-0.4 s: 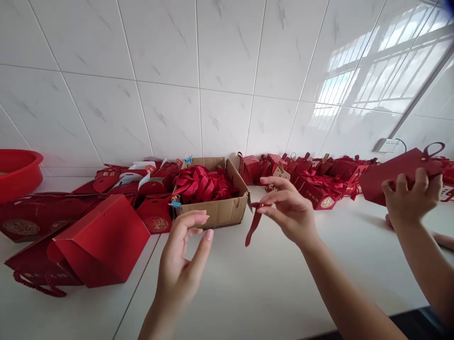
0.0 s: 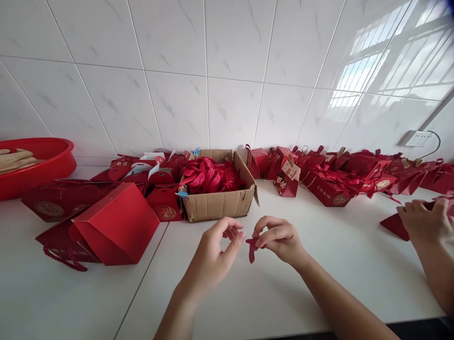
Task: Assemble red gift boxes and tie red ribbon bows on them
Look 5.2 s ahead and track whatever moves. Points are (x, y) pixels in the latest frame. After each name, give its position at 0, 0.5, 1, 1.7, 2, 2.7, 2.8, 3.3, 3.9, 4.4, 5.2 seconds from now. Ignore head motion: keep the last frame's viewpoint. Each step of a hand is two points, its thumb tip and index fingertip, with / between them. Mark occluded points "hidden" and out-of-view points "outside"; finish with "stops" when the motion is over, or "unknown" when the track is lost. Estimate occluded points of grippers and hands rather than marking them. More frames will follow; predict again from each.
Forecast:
plain red triangular gift box: (117, 225) (117, 225) (117, 225) (117, 225) (117, 225) (117, 225) (117, 225) (117, 225) (117, 225) (167, 226) (241, 227)
short dark red strap: (252, 249) (276, 286) (270, 283) (263, 282) (256, 276) (262, 263) (264, 261) (260, 256) (263, 277) (251, 256) (271, 236)
left hand: (244, 232)/(244, 231) (263, 253)/(276, 241) (261, 249)/(266, 247) (259, 252)/(259, 255) (257, 251)/(253, 253) (256, 234)/(249, 239) (256, 233)/(249, 237) (257, 231)/(252, 233) (237, 233)/(236, 228) unknown
right hand: (259, 243)/(257, 248) (266, 267)/(275, 263) (262, 265)/(268, 253) (255, 264)/(261, 252) (253, 264)/(258, 251) (262, 247)/(264, 236) (263, 245)/(265, 235) (263, 237)/(261, 229) (259, 243)/(260, 240) (266, 235)/(266, 232) (269, 238)/(273, 235)

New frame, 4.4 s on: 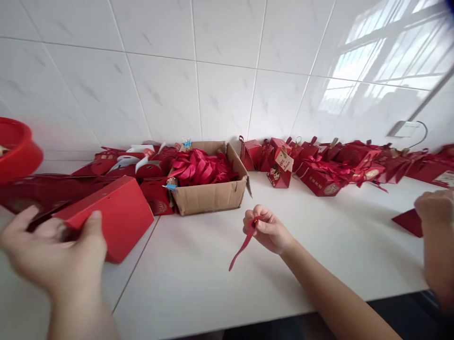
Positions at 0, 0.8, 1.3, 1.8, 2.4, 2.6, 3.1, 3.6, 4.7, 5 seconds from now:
plain red triangular gift box: (162, 218) (235, 218) (244, 231) (248, 236) (253, 235) (253, 234) (250, 236) (242, 237) (247, 238) (247, 239)
short dark red strap: (243, 246) (263, 226) (258, 226) (251, 219) (267, 240) (267, 240) (229, 231) (231, 241) (239, 245) (241, 248)
right hand: (259, 225)/(259, 221) (261, 228)/(265, 225) (256, 224)/(262, 223) (252, 222)/(253, 221) (257, 221)/(267, 219) (255, 221)/(267, 221) (255, 222)/(269, 223) (251, 246)/(264, 241) (252, 253)/(264, 248) (254, 254)/(264, 247)

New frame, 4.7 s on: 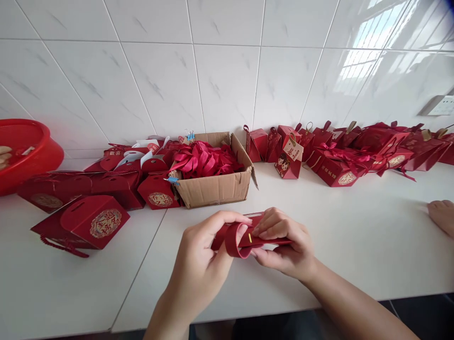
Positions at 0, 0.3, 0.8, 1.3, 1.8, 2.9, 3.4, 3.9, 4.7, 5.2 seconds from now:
plain red triangular gift box: (248, 232) (248, 232) (245, 233) (248, 225) (250, 225) (256, 226) (263, 237) (262, 236) (257, 238) (257, 245)
short dark red strap: hidden hidden hidden hidden hidden hidden hidden hidden (265, 217) (253, 207)
left hand: (243, 231)/(251, 227) (246, 238)/(254, 235) (245, 251)/(249, 246) (240, 253)/(244, 249) (240, 244)/(245, 244) (243, 225)/(246, 225) (246, 232)/(257, 224) (246, 228)/(253, 228) (247, 217)/(248, 208) (249, 219)/(245, 204)
right hand: (250, 250)/(263, 246) (252, 252)/(263, 245) (252, 257)/(261, 250) (255, 248)/(262, 244) (250, 246)/(259, 241) (254, 230)/(250, 223) (260, 227)/(256, 227) (259, 227)/(257, 227) (253, 230)/(253, 201) (275, 256)/(268, 221)

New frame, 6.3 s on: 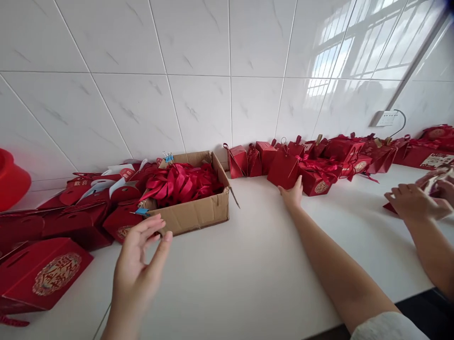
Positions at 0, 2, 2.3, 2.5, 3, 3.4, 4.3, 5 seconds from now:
long red satin ribbon: hidden outside (219, 303) (254, 222) (252, 228) (255, 222) (305, 224) (261, 250)
red gift box with gold emblem and rope handles: (41, 276) (41, 276) (41, 276) (41, 276) (88, 297) (210, 274) (221, 263) (229, 262)
right hand: (279, 186)/(301, 174) outside/(310, 324) (293, 206)/(291, 209) (299, 196)/(296, 189) (288, 196)/(289, 198) (288, 193)/(285, 196) (247, 195)/(264, 212) (248, 230)/(264, 244)

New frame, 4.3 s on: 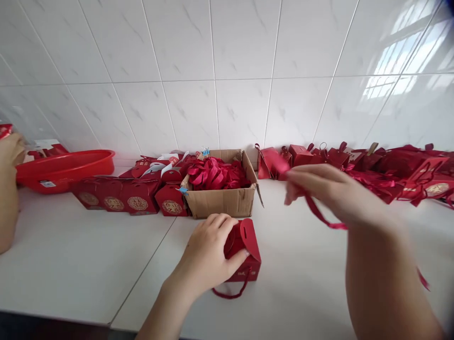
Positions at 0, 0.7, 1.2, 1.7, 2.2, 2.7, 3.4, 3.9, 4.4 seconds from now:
long red satin ribbon: (333, 225) (281, 243) (282, 246) (295, 259) (305, 262) (301, 255) (255, 223) (253, 228) (251, 247)
left hand: (243, 248)/(243, 229) (244, 240)/(247, 224) (246, 240)/(249, 231) (244, 239)/(248, 242) (246, 236)/(247, 241) (237, 221)/(238, 226) (234, 252)/(224, 251) (220, 237)/(219, 228) (218, 239)/(218, 223)
right hand: (274, 187)/(289, 207) (270, 223)/(284, 238) (271, 232)/(286, 237) (266, 237)/(283, 229) (260, 238)/(275, 237) (233, 225)/(243, 232) (280, 164)/(279, 186) (288, 173)/(295, 193) (230, 225)/(238, 236)

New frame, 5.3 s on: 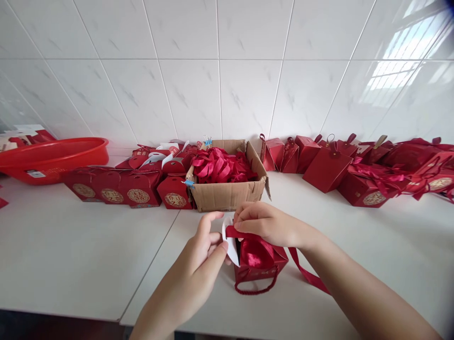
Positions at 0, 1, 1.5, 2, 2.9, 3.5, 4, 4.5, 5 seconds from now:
long red satin ribbon: (266, 247) (248, 229) (245, 229) (248, 228) (253, 236) (253, 235) (256, 230) (265, 246) (269, 252)
red gift box with gold emblem and rope handles: (257, 255) (255, 249) (255, 249) (255, 249) (257, 249) (257, 251) (260, 260) (274, 303) (280, 335)
left hand: (226, 236)/(224, 219) (147, 202)/(149, 207) (157, 209)/(149, 219) (205, 222)/(198, 232) (209, 235)/(202, 243) (211, 233)/(204, 245) (221, 235)/(221, 228) (213, 176)/(220, 182) (256, 148)/(256, 157)
right hand: (238, 227)/(247, 240) (291, 241)/(278, 231) (287, 235)/(289, 229) (293, 228)/(302, 232) (295, 247)/(298, 242) (297, 253)/(308, 267) (307, 219)/(288, 211) (316, 190)/(324, 199) (330, 160)/(327, 178)

